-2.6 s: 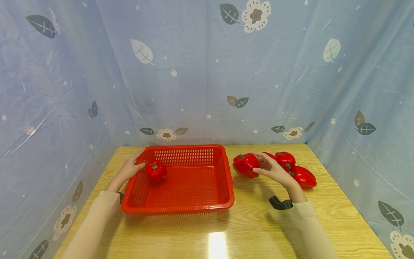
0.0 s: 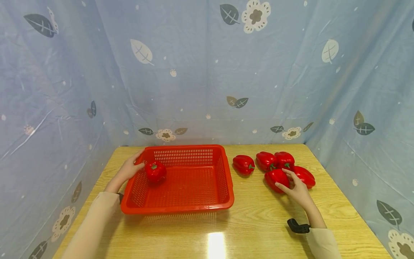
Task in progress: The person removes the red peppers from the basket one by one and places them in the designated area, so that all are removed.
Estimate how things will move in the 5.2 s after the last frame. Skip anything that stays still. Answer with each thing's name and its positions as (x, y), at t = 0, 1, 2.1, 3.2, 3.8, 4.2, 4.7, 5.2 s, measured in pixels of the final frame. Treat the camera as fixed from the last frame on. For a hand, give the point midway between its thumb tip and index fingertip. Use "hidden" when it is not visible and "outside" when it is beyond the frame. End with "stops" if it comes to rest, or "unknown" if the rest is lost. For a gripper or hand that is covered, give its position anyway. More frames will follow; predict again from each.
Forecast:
right hand: (282, 178) (283, 177) (286, 176) (279, 165) (269, 161) (261, 159) (252, 159) (242, 157)

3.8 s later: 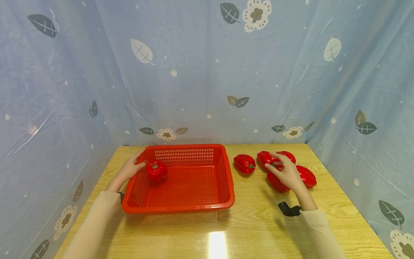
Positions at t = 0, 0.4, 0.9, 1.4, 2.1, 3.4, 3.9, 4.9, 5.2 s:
right hand: (270, 161) (262, 159) (253, 158) (243, 156) (235, 153) (214, 146) (204, 148) (183, 156) (179, 158)

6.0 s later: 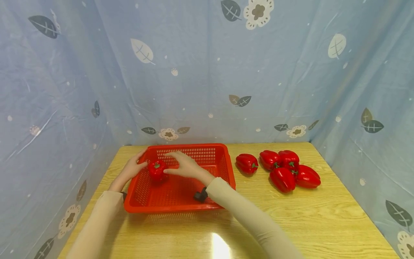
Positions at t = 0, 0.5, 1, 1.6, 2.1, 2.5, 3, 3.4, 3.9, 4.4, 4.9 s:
red bell pepper: (158, 170) (159, 170) (159, 168) (158, 168) (158, 169) (159, 168) (160, 167) (163, 165) (166, 161) (168, 157) (172, 153)
right hand: (164, 164) (160, 165) (158, 167) (157, 167) (157, 168) (157, 167) (159, 166) (162, 164) (164, 160) (165, 156) (169, 152)

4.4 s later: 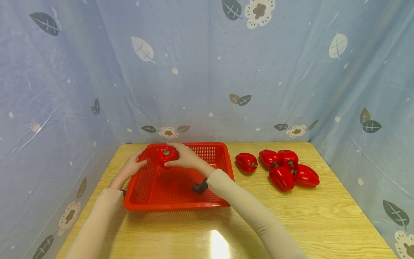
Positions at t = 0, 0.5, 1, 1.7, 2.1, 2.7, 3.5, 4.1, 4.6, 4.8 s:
red bell pepper: (168, 155) (171, 152) (178, 149) (187, 146) (192, 143) (202, 142) (214, 140) (226, 140) (235, 145) (238, 146)
right hand: (166, 154) (169, 151) (176, 147) (185, 144) (190, 142) (201, 140) (214, 137) (227, 138) (237, 142) (239, 144)

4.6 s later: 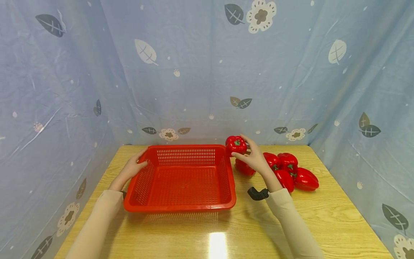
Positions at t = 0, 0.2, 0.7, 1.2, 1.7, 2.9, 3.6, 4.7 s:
red bell pepper: (236, 147) (239, 148) (242, 155) (243, 162) (245, 169) (257, 179) stops
right hand: (238, 144) (240, 146) (244, 153) (245, 161) (245, 169) (259, 177) (262, 177) (265, 167)

